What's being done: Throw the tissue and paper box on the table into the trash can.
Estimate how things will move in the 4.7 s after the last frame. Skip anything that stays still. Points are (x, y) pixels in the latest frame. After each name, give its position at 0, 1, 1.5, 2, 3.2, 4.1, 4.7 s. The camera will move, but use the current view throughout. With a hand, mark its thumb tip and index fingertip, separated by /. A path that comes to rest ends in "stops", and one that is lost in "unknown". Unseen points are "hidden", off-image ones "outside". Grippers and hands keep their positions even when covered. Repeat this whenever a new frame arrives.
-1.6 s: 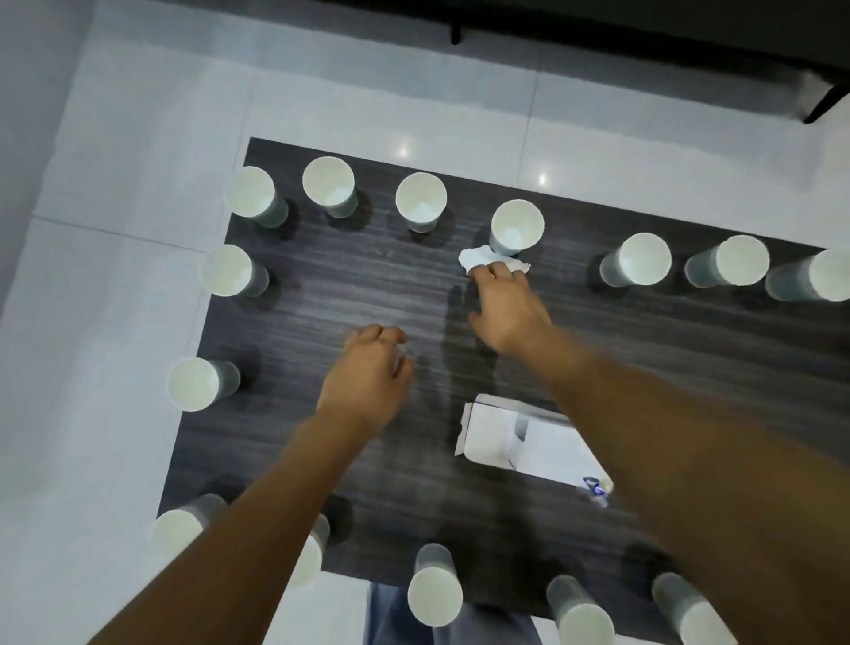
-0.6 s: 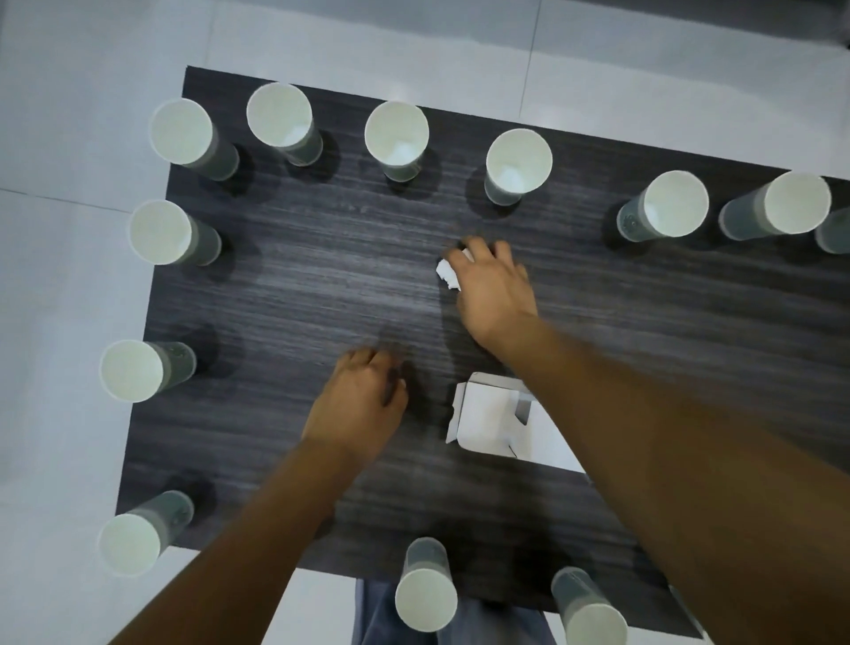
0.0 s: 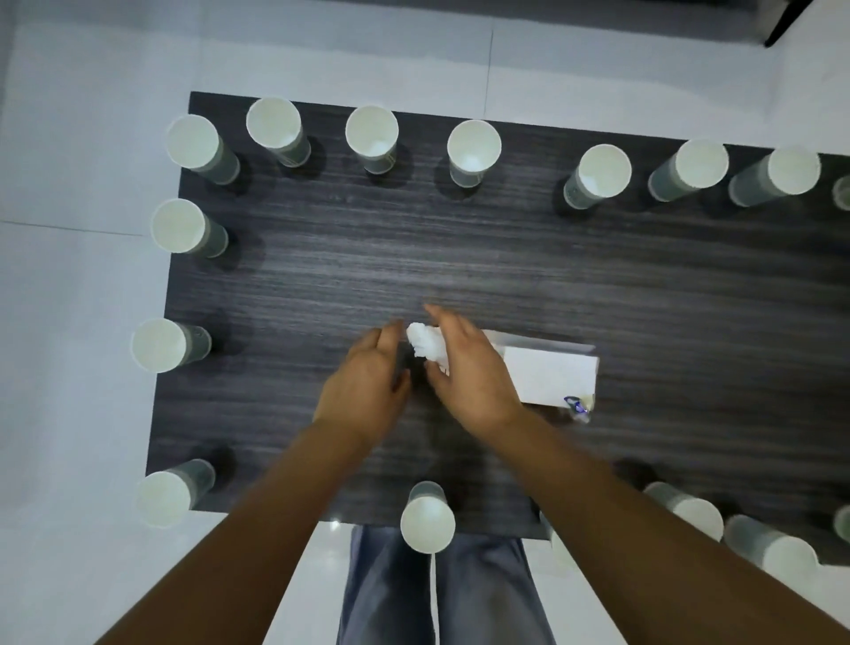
crumpled white tissue: (426, 342) (447, 435) (443, 372) (466, 363) outside outside outside
white paper box: (534, 374) (534, 374) (517, 370) (531, 391) outside outside outside
left hand: (407, 366)/(399, 314) (425, 434)/(423, 414) (429, 378)/(413, 379) (451, 371)/(434, 373) outside outside outside
right hand: (431, 357)/(428, 298) (465, 452)/(487, 376) (496, 404)/(511, 311) (516, 415)/(514, 341) outside outside outside

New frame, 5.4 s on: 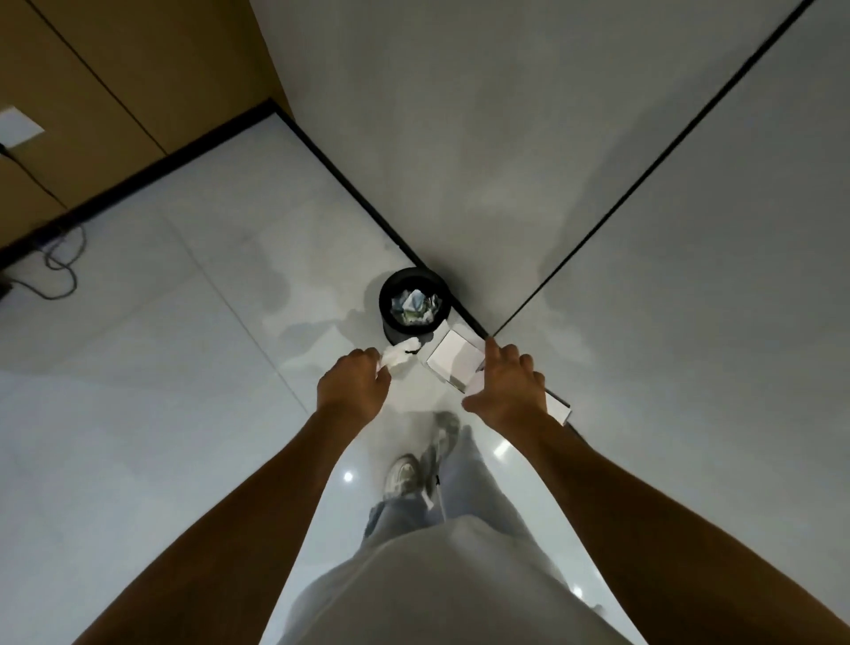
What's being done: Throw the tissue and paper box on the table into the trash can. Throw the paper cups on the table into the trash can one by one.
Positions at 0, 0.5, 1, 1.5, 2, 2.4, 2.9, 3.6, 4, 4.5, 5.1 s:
crumpled white tissue: (400, 352) (405, 279) (411, 286) hidden hidden hidden hidden hidden hidden hidden hidden
white paper box: (491, 376) (459, 296) (455, 305) (426, 304) (422, 307) (413, 304) (413, 304) (413, 304) (413, 304) hidden hidden
left hand: (382, 361)/(372, 368) (393, 284)/(388, 291) (403, 290)/(398, 291) (383, 292)/(380, 293) (371, 290)/(370, 289) (384, 289)/(383, 292) (372, 293)/(371, 294) (334, 311)/(334, 313) (302, 453)/(301, 451) outside outside
right hand: (464, 399)/(488, 340) (444, 311)/(466, 275) (442, 314)/(463, 287) (412, 312)/(430, 286) (399, 310)/(415, 290) (411, 319)/(423, 299) (413, 321)/(422, 306) (383, 295)/(374, 273) (345, 391)/(320, 376) outside outside

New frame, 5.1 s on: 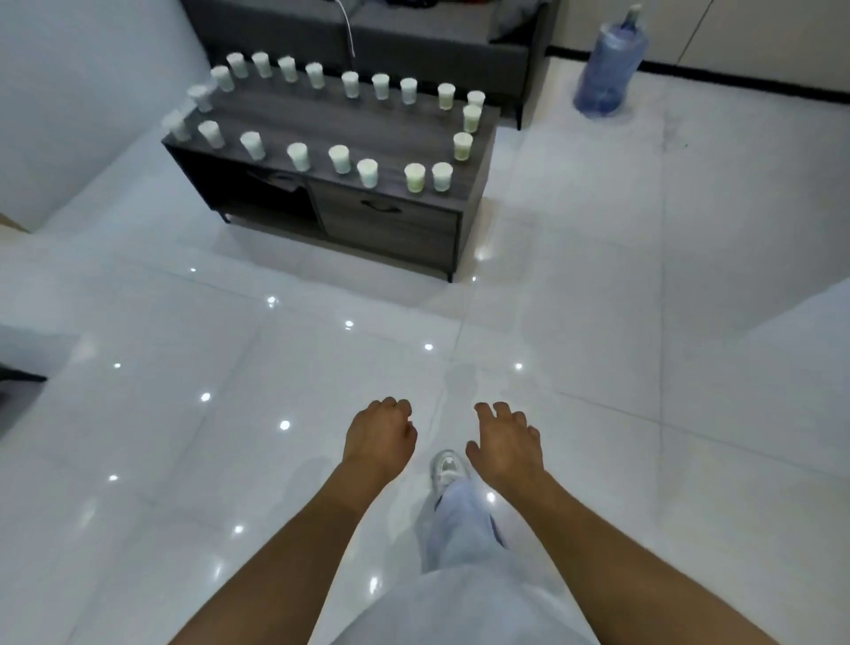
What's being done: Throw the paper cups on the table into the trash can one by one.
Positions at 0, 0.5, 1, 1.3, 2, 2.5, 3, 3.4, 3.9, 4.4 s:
green-sided paper cup: (416, 177) (416, 177) (416, 177) (416, 177) (416, 177) (418, 178) (427, 139) (445, 101) (490, 116) (512, 238)
white paper cup: (442, 176) (442, 176) (442, 176) (442, 176) (442, 176) (437, 177) (450, 142) (468, 117) (497, 147) (495, 284)
left hand: (405, 414)/(404, 408) (363, 234)/(364, 235) (347, 130)/(350, 135) (368, 103)/(369, 110) (412, 133)/(411, 127) (417, 180)/(424, 167) (423, 138)/(434, 128) (443, 98)/(457, 92) (480, 111)/(506, 111) (499, 231)/(533, 241)
right hand: (472, 440)/(479, 408) (426, 239)/(430, 223) (396, 146)/(405, 135) (411, 118)/(418, 109) (434, 134)/(441, 127) (432, 178)/(435, 167) (443, 143)/(451, 132) (455, 113)/(477, 103) (486, 137)/(520, 134) (486, 267)/(524, 286)

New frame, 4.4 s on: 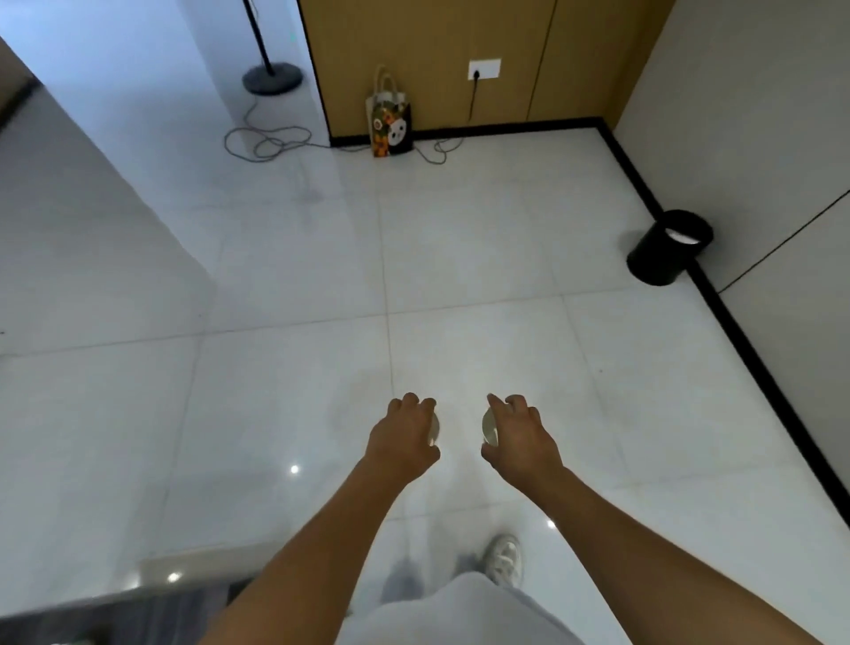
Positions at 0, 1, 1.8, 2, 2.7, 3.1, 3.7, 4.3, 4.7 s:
green-sided paper cup: (428, 427) (698, 213) (785, 139) (773, 133) (730, 156) (692, 210) (680, 221) (686, 212) (686, 212)
white paper cup: (494, 426) (754, 231) (832, 149) (816, 138) (753, 153) (706, 208) (689, 218) (695, 213) (695, 213)
left hand: (432, 443)/(428, 400) (703, 219)/(706, 198) (794, 142)/(786, 130) (784, 134)/(772, 123) (741, 157)/(723, 149) (701, 214)/(684, 203) (688, 223)/(671, 214) (705, 193)/(690, 190) (744, 153)/(724, 154)
right hand: (484, 441)/(492, 392) (741, 232)/(765, 213) (823, 152)/(836, 137) (807, 141)/(819, 128) (747, 157)/(749, 146) (702, 212)/(700, 201) (683, 221)/(680, 210) (722, 193)/(715, 185) (750, 148)/(733, 142)

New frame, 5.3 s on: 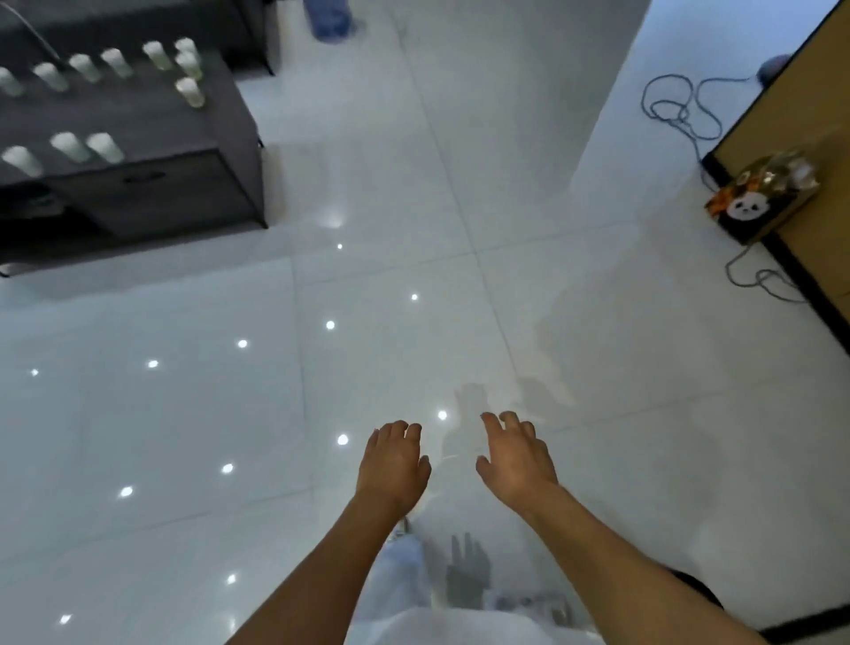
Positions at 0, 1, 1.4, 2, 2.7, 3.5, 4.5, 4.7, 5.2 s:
white paper cup: (69, 146) (69, 146) (69, 146) (69, 146) (69, 146) (59, 140) (117, 134) (135, 153) (249, 207)
white paper cup: (105, 148) (105, 148) (105, 148) (105, 148) (105, 148) (88, 140) (117, 170) (131, 200) (213, 271)
left hand: (426, 448)/(419, 419) (57, 232)/(54, 227) outside outside (12, 106)/(17, 102) (57, 141)/(70, 134) (104, 135)/(134, 129) (123, 154)/(154, 150) (237, 206)/(266, 214)
right hand: (481, 450)/(483, 410) (108, 217)/(109, 198) (29, 170)/(35, 156) (0, 111)/(8, 99) (48, 109)/(65, 102) (70, 139)/(90, 128) (98, 163)/(135, 155) (111, 191)/(149, 189) (201, 257)/(232, 271)

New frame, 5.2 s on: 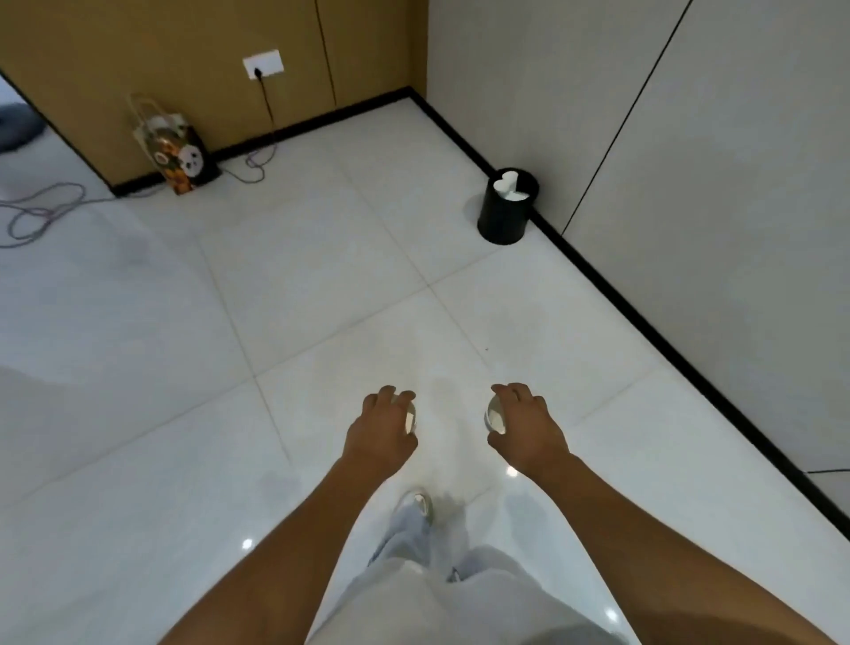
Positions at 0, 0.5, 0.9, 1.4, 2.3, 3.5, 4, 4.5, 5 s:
white paper cup: (404, 418) (466, 261) (521, 174) (535, 108) (528, 106) (505, 183) (505, 183) (505, 183) hidden
white paper cup: (498, 416) (533, 284) (574, 186) (579, 107) (552, 94) (513, 173) (513, 173) (513, 173) hidden
left hand: (410, 429)/(411, 388) (470, 269)/(476, 242) (526, 179)/(529, 161) (540, 111)/(542, 99) (536, 103)/(521, 100) (513, 178)/(498, 171) (518, 109)/(505, 112) (540, 112)/(522, 121) (581, 234)/(563, 251)
right hand: (491, 432)/(495, 384) (524, 291)/(533, 260) (569, 189)/(574, 166) (572, 108)/(579, 93) (553, 95)/(546, 89) (519, 177)/(507, 164) (526, 108)/(511, 105) (540, 100)/(515, 102) (568, 221)/(542, 234)

